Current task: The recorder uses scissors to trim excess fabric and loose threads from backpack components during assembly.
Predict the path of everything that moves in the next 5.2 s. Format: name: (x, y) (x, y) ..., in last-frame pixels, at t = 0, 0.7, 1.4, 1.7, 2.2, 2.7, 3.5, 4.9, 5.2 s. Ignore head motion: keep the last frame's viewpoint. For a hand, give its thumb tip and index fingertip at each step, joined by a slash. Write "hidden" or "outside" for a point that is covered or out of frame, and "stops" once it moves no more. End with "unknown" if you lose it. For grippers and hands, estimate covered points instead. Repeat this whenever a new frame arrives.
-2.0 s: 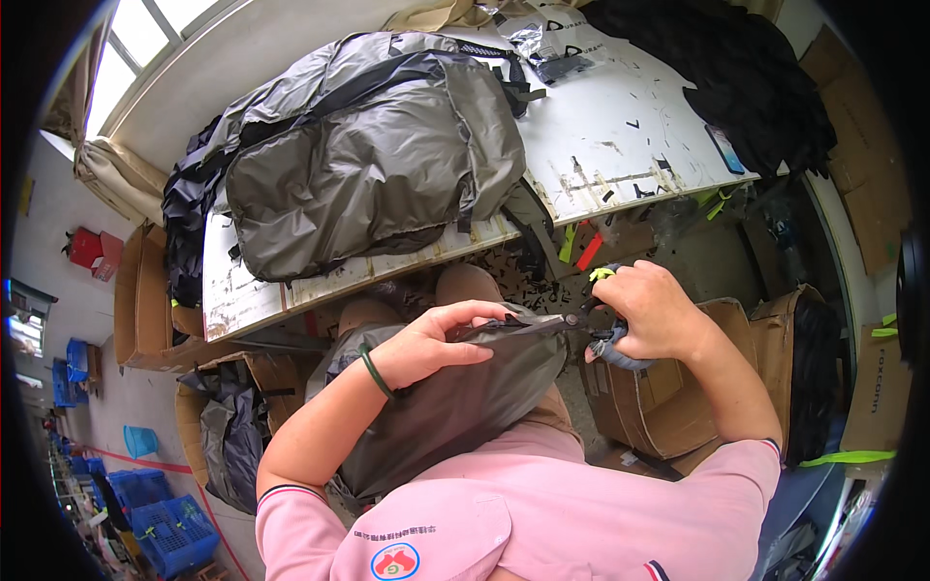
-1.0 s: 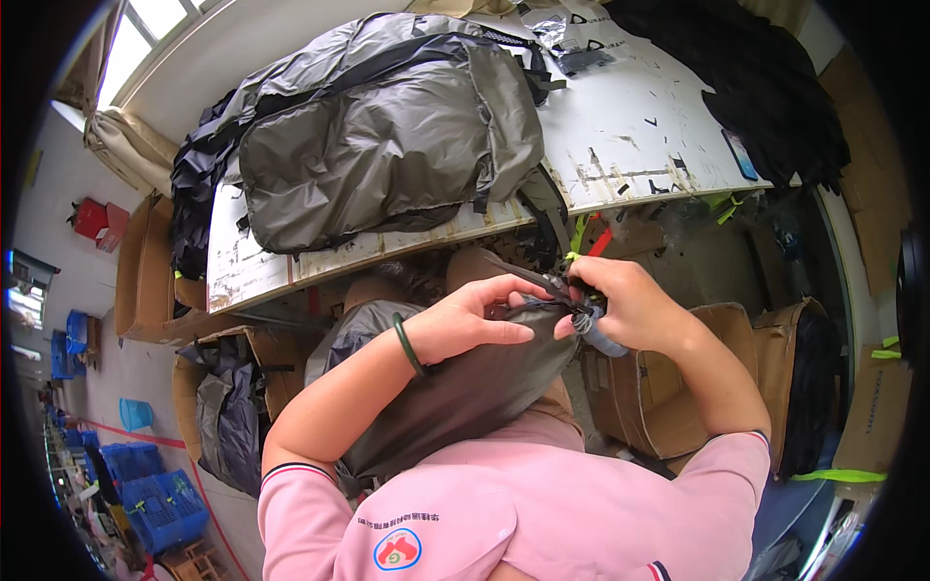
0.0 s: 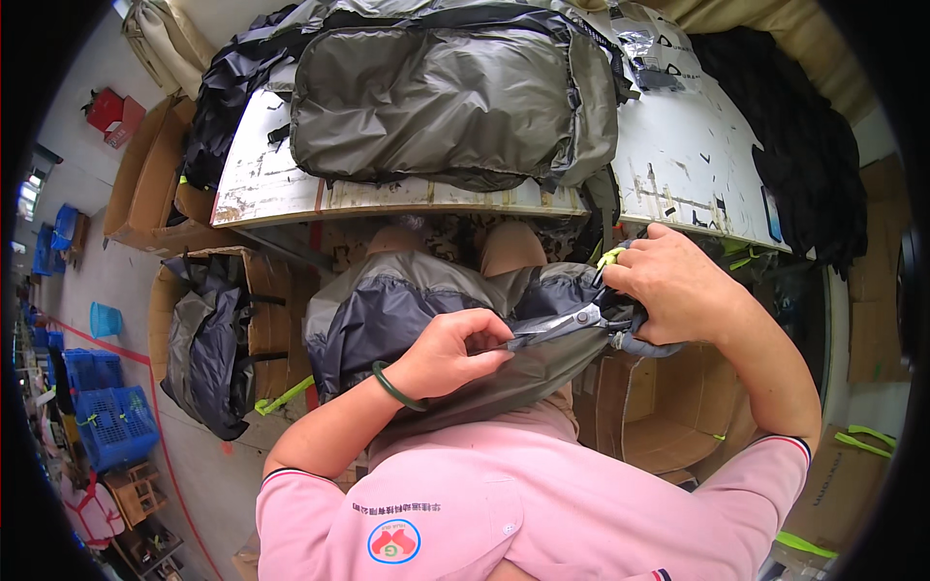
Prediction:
scissors with wrapped handles: (596, 315) (594, 322) (585, 322) (578, 315) (642, 263) (664, 265) (612, 276) (420, 317) (425, 317)
olive and navy backpack shell: (450, 334) (443, 339) (441, 341) (432, 343) (457, 322) (462, 313) (438, 311) (374, 348) (375, 349)
left hand: (509, 360)/(508, 347) (502, 356)/(512, 339) (509, 357)/(511, 343) (511, 354)/(506, 337) (403, 365)/(395, 354) (380, 348)/(368, 333) (358, 349)/(368, 349) (371, 354)/(355, 318) (372, 358)/(354, 320)
right hand: (646, 320)/(636, 295) (643, 324)/(641, 307) (634, 320)/(629, 305) (623, 320)/(620, 302) (638, 282)/(653, 256) (667, 285)/(675, 271) (612, 290)/(622, 275) (462, 327)/(451, 298) (466, 327)/(458, 301)

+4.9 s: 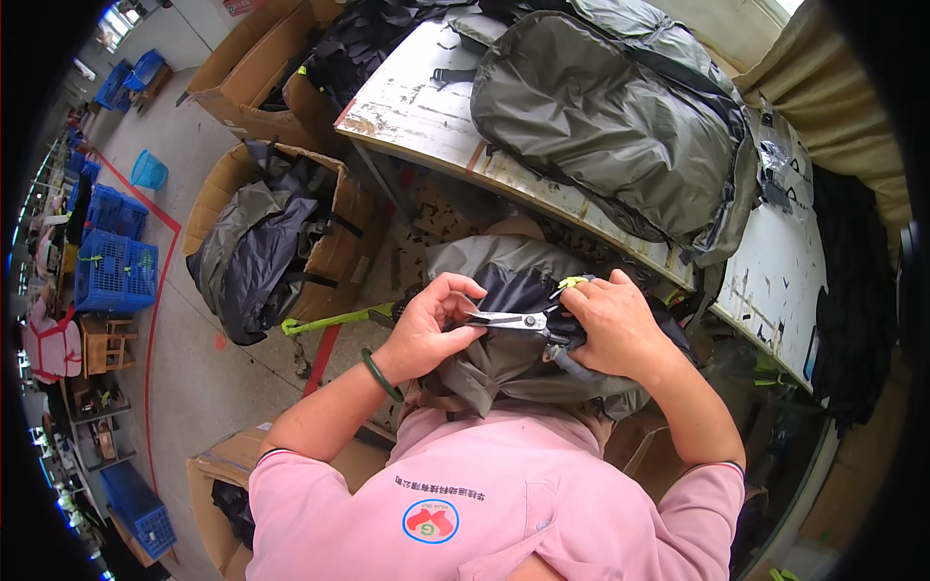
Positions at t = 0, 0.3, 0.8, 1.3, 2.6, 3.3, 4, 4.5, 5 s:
scissors with wrapped handles: (541, 321) (544, 322) (545, 323) (746, 248) (663, 423) (671, 340) (647, 316) (541, 290) (540, 291)
olive and navy backpack shell: (523, 341) (525, 344) (522, 345) (298, 209) (276, 215) stops
olive and navy backpack shell: (610, 131) (610, 131) (610, 131) (614, 137) (486, 331) (502, 335) (507, 348) (492, 357) (491, 361)
left hand: (480, 336)/(482, 296) (482, 341)/(482, 298) (479, 341)/(483, 300) (112, 228)/(106, 222) (351, 279)/(346, 267) (454, 257)/(450, 245) (460, 299)/(462, 282) stops
right hand: (574, 347)/(579, 318) (575, 348)/(583, 323) (565, 356)/(585, 327) (730, 230)/(747, 250) (646, 435)/(658, 430) (658, 346)/(669, 342) (633, 334)/(659, 319) (548, 331)/(570, 292) (547, 332)/(570, 295)

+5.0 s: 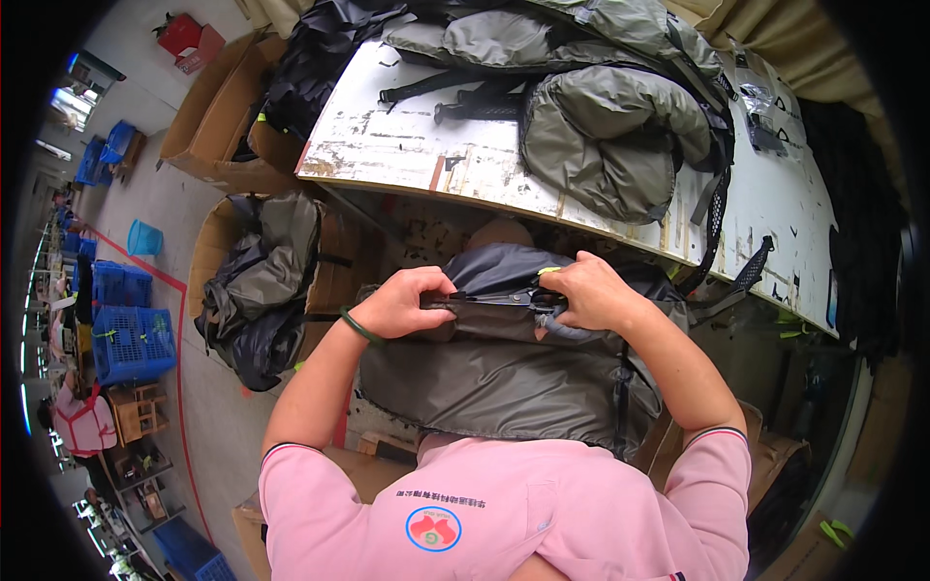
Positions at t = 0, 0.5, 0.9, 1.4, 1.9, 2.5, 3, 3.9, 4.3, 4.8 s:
scissors with wrapped handles: (529, 299) (524, 302) (521, 302) (514, 305) (562, 312) (531, 299) (501, 311) (814, 405) hidden (628, 439)
olive and navy backpack shell: (501, 370) (498, 372) (499, 373) (496, 374) (490, 356) (491, 364) (488, 375) (409, 91) (748, 358) (576, 355)
left hand: (449, 319)/(449, 301) (448, 320)/(450, 302) (452, 322)/(458, 304) (455, 324)/(460, 306) (420, 300)/(423, 270) (429, 322)/(424, 301) (446, 343)/(442, 286) (455, 299)/(449, 261) (83, 175)/(112, 132) (654, 305)/(663, 274)
right hand: (543, 340)/(562, 297) (534, 339)/(553, 301) (529, 339)/(551, 300) (521, 343)/(544, 303) (554, 326)/(566, 309) (531, 340)/(556, 300) (515, 352)/(537, 305) unknown

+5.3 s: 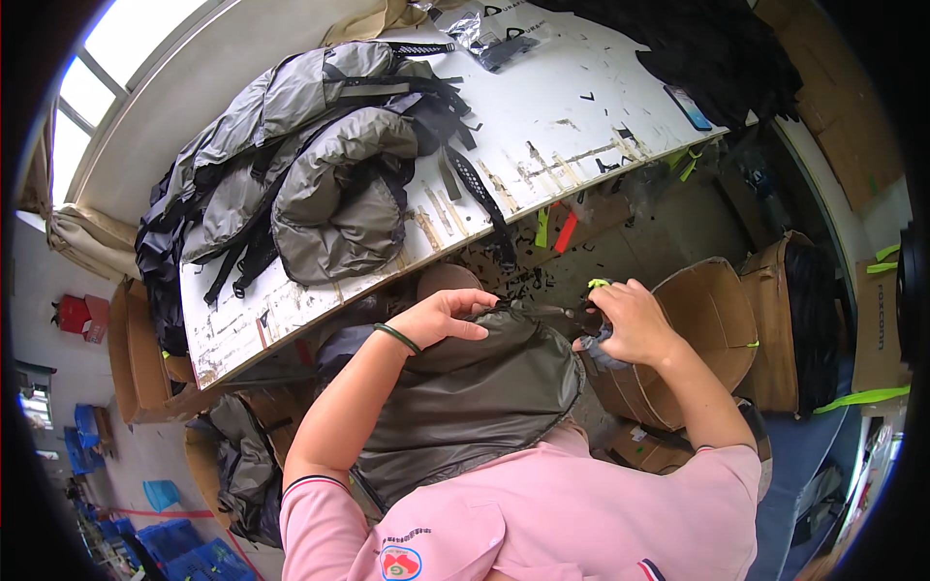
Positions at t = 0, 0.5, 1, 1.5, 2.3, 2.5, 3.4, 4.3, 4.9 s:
scissors with wrapped handles: (574, 315) (555, 313) (563, 307) (550, 305) (526, 305) (506, 301) (485, 311) (478, 310) (535, 285)
olive and navy backpack shell: (465, 392) (463, 401) (459, 400) (454, 403) (446, 400) (447, 402) (443, 410) (438, 409) (440, 398)
left hand: (484, 337)/(499, 307) (489, 352)/(506, 321) (490, 351)/(508, 320) (494, 354)/(512, 324) (426, 358)/(425, 350) (425, 358)/(425, 348) (423, 356)/(422, 343) (426, 358)/(419, 334) (343, 382)/(330, 369)
right hand: (578, 352)/(600, 314) (572, 346)/(590, 308) (583, 329)/(600, 301) (577, 328)/(586, 294) (541, 313)/(543, 290) (532, 314)/(529, 281) (514, 330)/(514, 292) (507, 326)/(506, 295) (556, 290)/(547, 279)

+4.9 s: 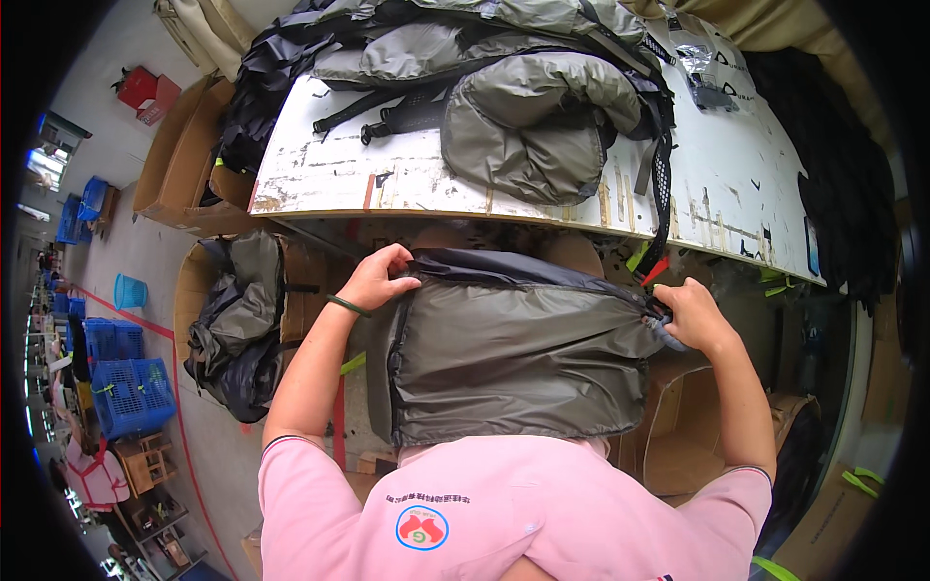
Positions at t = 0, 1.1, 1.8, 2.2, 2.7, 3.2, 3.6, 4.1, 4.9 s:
scissors with wrapped handles: (654, 308) (590, 279) (434, 288) (443, 293) (600, 267) (607, 281) (647, 171) (615, 85) (594, 133)
olive and navy backpack shell: (516, 356) (499, 354) (482, 366) (482, 370) (495, 355) (502, 355) (286, 302) (224, 326) (224, 326)
olive backpack shell with black straps: (538, 15) (538, 15) (538, 15) (538, 15) (538, 15) (538, 15) (538, 15) (538, 15) (513, 3)
left hand: (418, 286)/(410, 266) (382, 305)/(383, 291) (386, 312)/(384, 301) (387, 314)/(386, 303) (369, 283)/(369, 282) (390, 277)/(388, 277) (128, 328)/(132, 321) (224, 268)/(202, 230) (435, 40)/(454, 25)
right hand: (667, 323)/(668, 309) (587, 310)/(612, 283) (456, 318)/(467, 277) (462, 328)/(481, 289) (588, 297)/(602, 276) (593, 314)/(604, 293) (617, 178)/(638, 177) (587, 82)/(618, 81) (571, 133)/(590, 128)

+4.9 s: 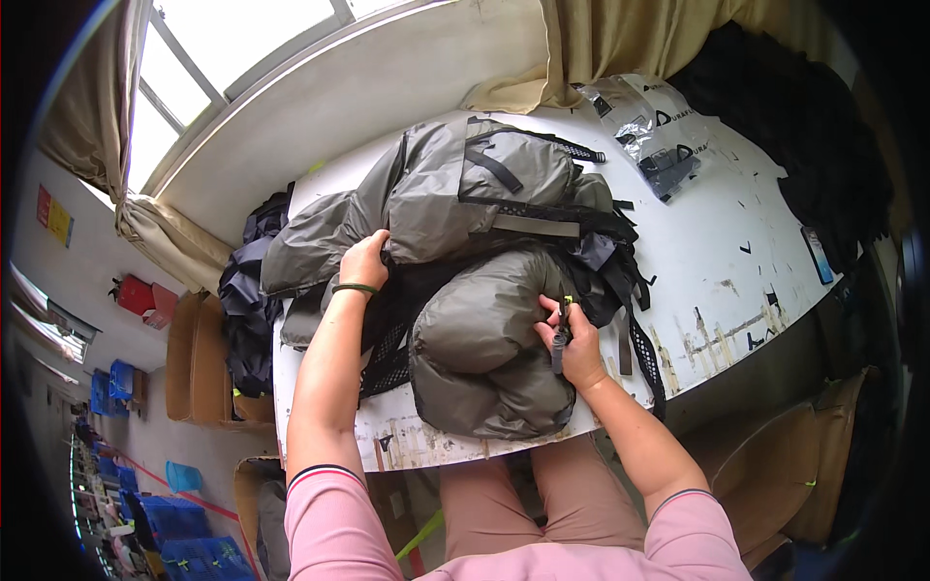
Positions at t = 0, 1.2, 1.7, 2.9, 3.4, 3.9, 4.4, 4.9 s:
scissors with wrapped handles: (561, 320) (688, 270) (799, 327) hidden (667, 488) (696, 492) (661, 512) (667, 504)
olive backpack shell with black straps: (429, 196) (527, 426) outside hidden outside (549, 571) outside outside
crumpled olive backpack shell: (491, 346) (478, 479) stops
left hand: (376, 262)/(387, 236) (363, 288)/(344, 262) (259, 314)/(262, 337) outside (524, 532)/(519, 507) (587, 496)/(588, 485) (612, 534)/(608, 525) (619, 534)/(618, 525)
right hand: (538, 330)/(555, 317) (665, 297)/(676, 278) (766, 344)/(787, 327) unknown

